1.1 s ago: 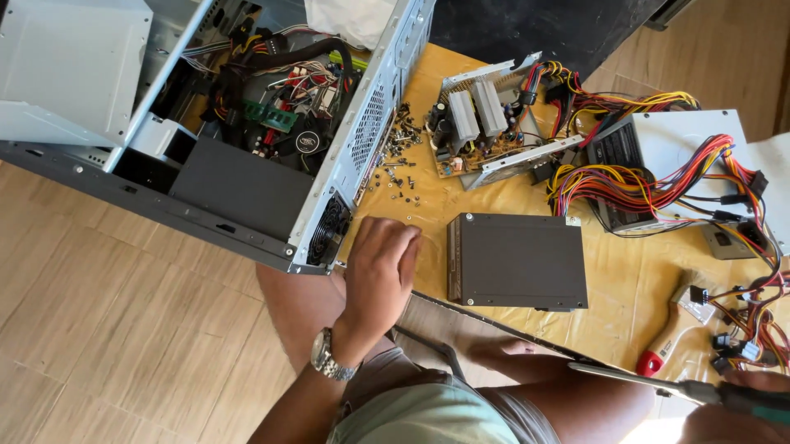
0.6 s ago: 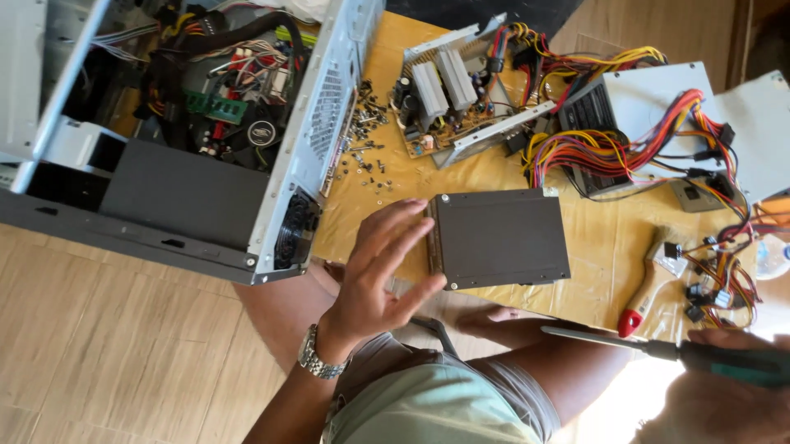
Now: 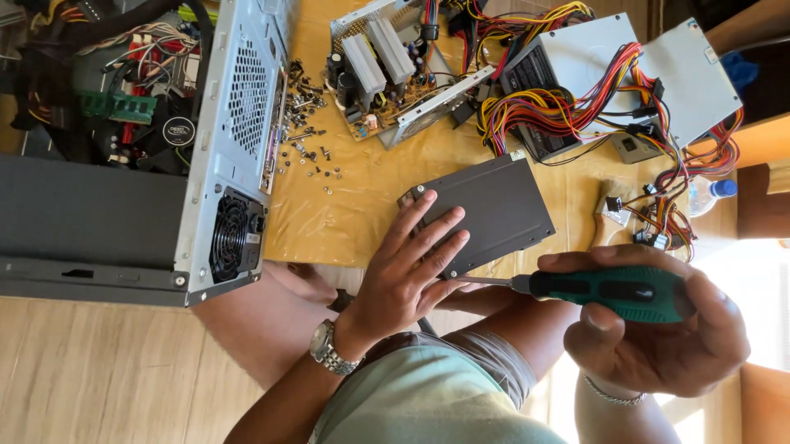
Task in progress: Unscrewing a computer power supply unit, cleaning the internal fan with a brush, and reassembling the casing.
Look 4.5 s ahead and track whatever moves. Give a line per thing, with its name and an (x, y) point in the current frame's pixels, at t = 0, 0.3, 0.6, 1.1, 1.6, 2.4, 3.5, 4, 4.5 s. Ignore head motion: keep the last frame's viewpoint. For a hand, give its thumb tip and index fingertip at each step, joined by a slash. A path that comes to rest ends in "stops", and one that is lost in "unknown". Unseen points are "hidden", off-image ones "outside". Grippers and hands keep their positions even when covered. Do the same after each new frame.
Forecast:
dark grey power supply unit: (479, 215) (476, 216) (475, 214) (482, 214) (512, 220) stops
green and black screwdriver: (580, 287) (571, 280) (559, 293) (558, 267) (567, 281) (573, 315) (574, 324) (576, 307) (599, 285)
left hand: (472, 283)/(468, 236) (472, 282)/(467, 236) (468, 280)/(465, 235) (466, 283)/(475, 241) (519, 310)/(553, 239) (573, 347)/(570, 282) (583, 351)/(568, 289) (568, 344)/(555, 276) (486, 287)/(475, 281)
right hand: (608, 303)/(706, 290) (595, 292)/(691, 276) (523, 287)/(670, 286) (579, 317)/(609, 240) (603, 317)/(593, 237) (601, 359)/(613, 294) (606, 369)/(605, 300) (588, 342)/(620, 278) (582, 318)/(662, 257)

